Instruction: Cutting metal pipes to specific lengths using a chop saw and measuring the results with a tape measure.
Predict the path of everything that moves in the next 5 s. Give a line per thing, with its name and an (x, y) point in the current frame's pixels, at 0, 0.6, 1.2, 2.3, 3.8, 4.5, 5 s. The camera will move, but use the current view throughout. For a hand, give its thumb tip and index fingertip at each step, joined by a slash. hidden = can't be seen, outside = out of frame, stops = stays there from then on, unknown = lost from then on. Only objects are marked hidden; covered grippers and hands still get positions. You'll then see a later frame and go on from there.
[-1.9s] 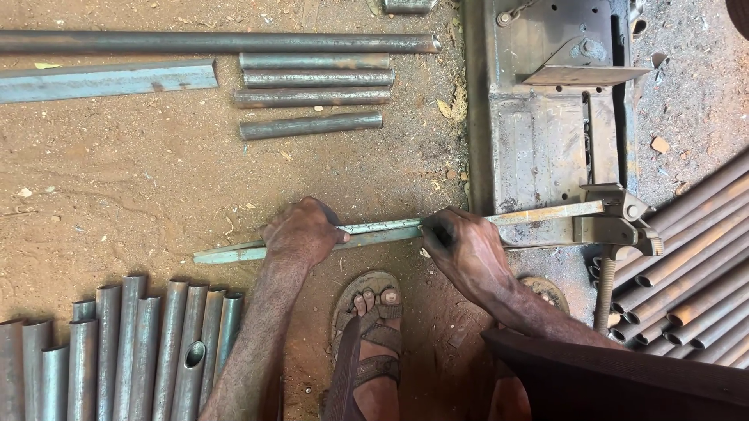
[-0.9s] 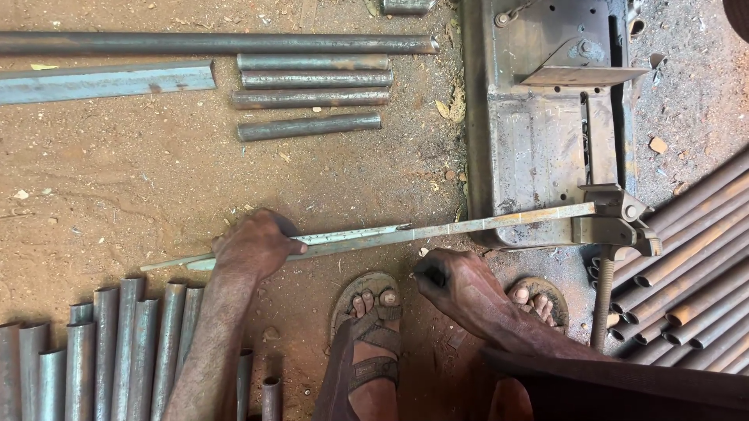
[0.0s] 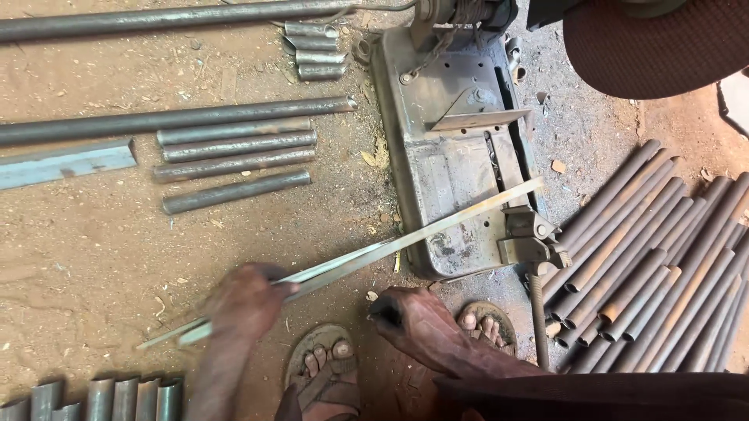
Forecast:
long flat metal strip: (367, 258) (390, 249) (397, 244) (378, 259) (384, 254) (395, 245) (396, 242)
tape measure: (276, 281) (295, 275) (299, 279) (301, 285) (262, 296) stops
small white chalk piece: (382, 296) (390, 280) (389, 271) hidden (375, 291) (343, 270) (352, 292)
left hand: (294, 290)/(285, 285) (315, 285)/(292, 292) (318, 288)/(303, 290) (318, 290)/(295, 292) (286, 304)/(257, 312) (281, 300)/(259, 303) (280, 298)/(266, 299)
right hand: (378, 324)/(376, 312) (399, 286)/(399, 281) (400, 276)/(398, 269) (389, 254)/(391, 256) (384, 294)/(385, 290) (351, 277)/(353, 267) (349, 274)/(356, 267)

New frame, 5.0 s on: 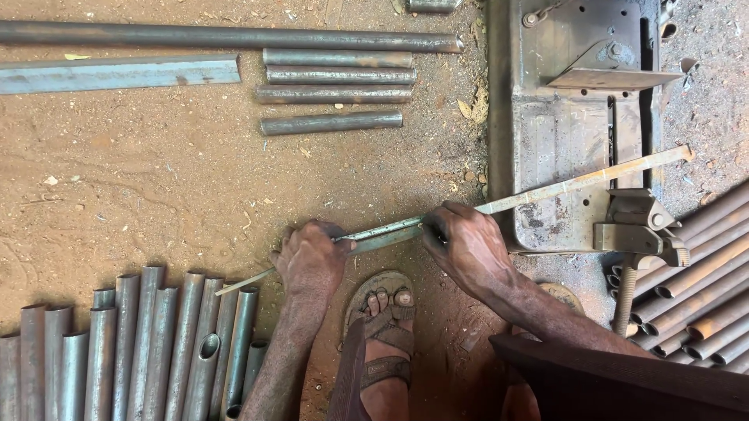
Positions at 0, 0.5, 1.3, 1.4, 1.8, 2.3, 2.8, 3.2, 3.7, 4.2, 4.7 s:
long flat metal strip: (482, 209) (471, 211) (563, 179) (570, 176) (574, 174) (574, 174) (574, 174) (574, 171) (582, 172) stops
tape measure: (335, 239) (333, 235) (433, 191) (428, 193) (420, 200) (413, 256) (380, 234) (382, 227) (409, 169) stops
small white chalk piece: (426, 251) (428, 274) (492, 294) (494, 287) (521, 269) hidden hidden hidden hidden hidden hidden
left hand: (351, 243)/(336, 241) (349, 241)/(329, 241) (448, 205)/(437, 199) (448, 204)/(436, 198) (432, 198)/(417, 204) (416, 251)/(413, 239) (387, 242)/(384, 235) (397, 227)/(393, 229) (416, 173)/(410, 173) (411, 179)/(404, 183) (407, 180)/(400, 182)
right hand: (426, 232)/(433, 227) (441, 279)/(438, 269) (504, 306)/(498, 294) (510, 303)/(502, 292) (541, 286)/(527, 270) (569, 264)/(545, 259) (591, 227)/(579, 207) (571, 188)/(574, 163) (576, 176)/(572, 159) (566, 168)/(563, 156) (563, 167)/(558, 156)

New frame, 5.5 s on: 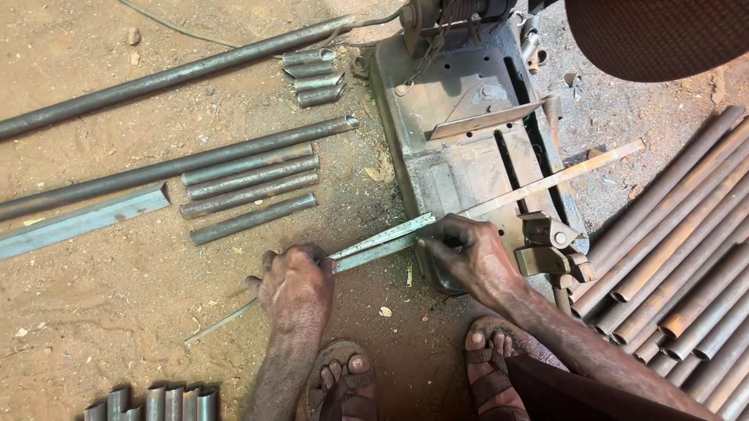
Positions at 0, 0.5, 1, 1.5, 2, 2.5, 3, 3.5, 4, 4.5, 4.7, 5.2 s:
tape measure: (318, 257) (323, 258) (326, 258) (324, 258) (312, 265) (289, 279) (293, 279) (294, 278) (300, 278) stops
small white chalk piece: (419, 241) (410, 238) (409, 237) (413, 261) (417, 285) (417, 278) (410, 268) (403, 253) (389, 254) hidden hidden hidden
left hand: (326, 265)/(323, 265) (328, 260)/(323, 266) (320, 275)/(326, 281) (324, 267)/(322, 271) (318, 266)/(311, 266) (304, 285)/(300, 284) (308, 286)/(299, 287) (310, 284)/(300, 286) stops
right hand: (431, 242)/(426, 242) (414, 244)/(419, 259) (415, 242)/(420, 242) (420, 252)/(418, 249) (427, 288)/(430, 289) (419, 284)/(426, 282) (416, 276)/(417, 270) (412, 262)/(413, 257) (394, 262)/(398, 257) (396, 252)/(397, 253) (394, 253)/(394, 253) (411, 324)/(406, 325)

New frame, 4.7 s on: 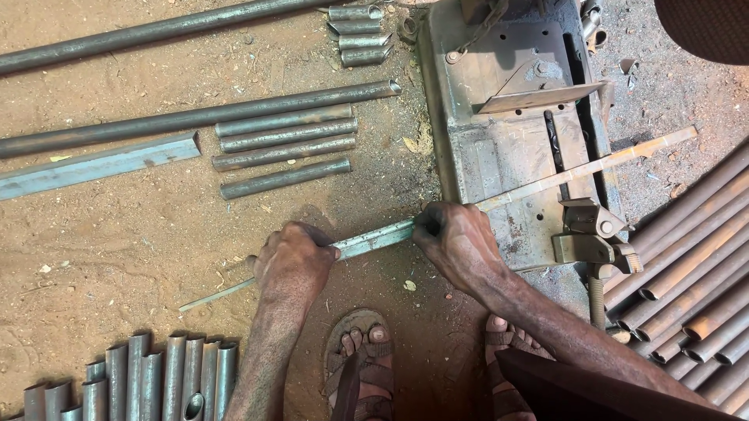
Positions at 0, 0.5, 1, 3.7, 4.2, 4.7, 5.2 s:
long flat metal strip: (499, 200) (502, 198) (511, 199) (500, 191) (499, 185) (522, 172) (552, 161)
tape measure: (321, 243) (324, 243) (275, 271) hidden (303, 305) stops
small white chalk piece: hidden hidden (444, 294) (575, 175) (524, 193) (480, 219) (464, 249)
left hand: (337, 250)/(325, 251) (338, 251)/(322, 251) (309, 264)/(297, 261) (316, 262)/(312, 254) (322, 255)/(322, 249) (342, 249)/(344, 245) (386, 237)/(388, 229)
right hand: (425, 228)/(423, 228) (433, 301)/(428, 302) (455, 300)/(453, 288) (602, 177)/(594, 164) (537, 197)/(541, 188) (496, 218)/(502, 210) (497, 245)/(464, 216)

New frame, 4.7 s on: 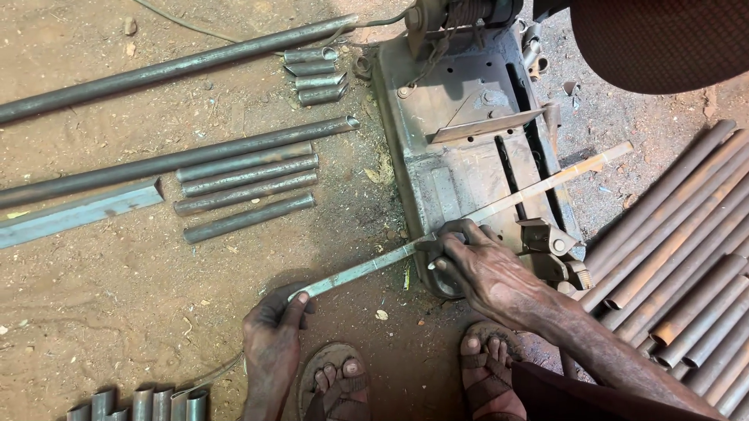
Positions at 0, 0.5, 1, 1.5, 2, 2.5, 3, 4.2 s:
long flat metal strip: (463, 221) (492, 208) (496, 211) (507, 220) (522, 216) stops
tape measure: (264, 361) (264, 361) (264, 361) (264, 361) (282, 362) (299, 363) (369, 342) (289, 297)
small white chalk piece: (432, 265) (421, 294) (423, 312) (414, 297) (418, 354) hidden hidden hidden
left hand: (303, 301)/(305, 295) (346, 285)/(349, 277) (344, 283)/(346, 273) (348, 285)/(351, 278) (311, 324)/(288, 294) (314, 378)/(304, 332) (385, 346)/(380, 310) (298, 298)/(299, 294)
right hand: (445, 265)/(452, 255) (452, 288)/(419, 261) (451, 303)/(424, 289) (447, 298)/(417, 277) (429, 363)/(427, 351) (412, 354)/(406, 353) (438, 315)/(432, 311) (455, 238)/(450, 232)

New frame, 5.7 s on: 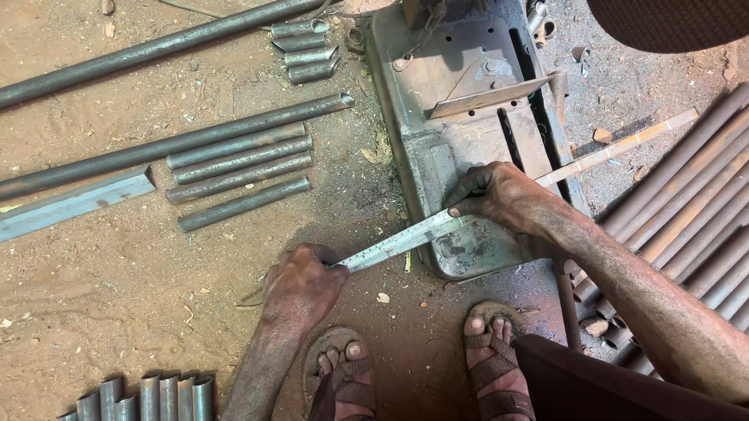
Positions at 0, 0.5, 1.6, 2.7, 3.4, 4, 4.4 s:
small white chalk piece: hidden hidden (427, 279) (403, 243) (415, 255) (425, 265) (433, 236)
right hand: (457, 213)/(451, 207) (457, 214)/(453, 207) (432, 284)/(421, 274) (411, 253)/(412, 247) (409, 246)/(408, 246) (435, 272)/(428, 265) (442, 245)/(446, 251)

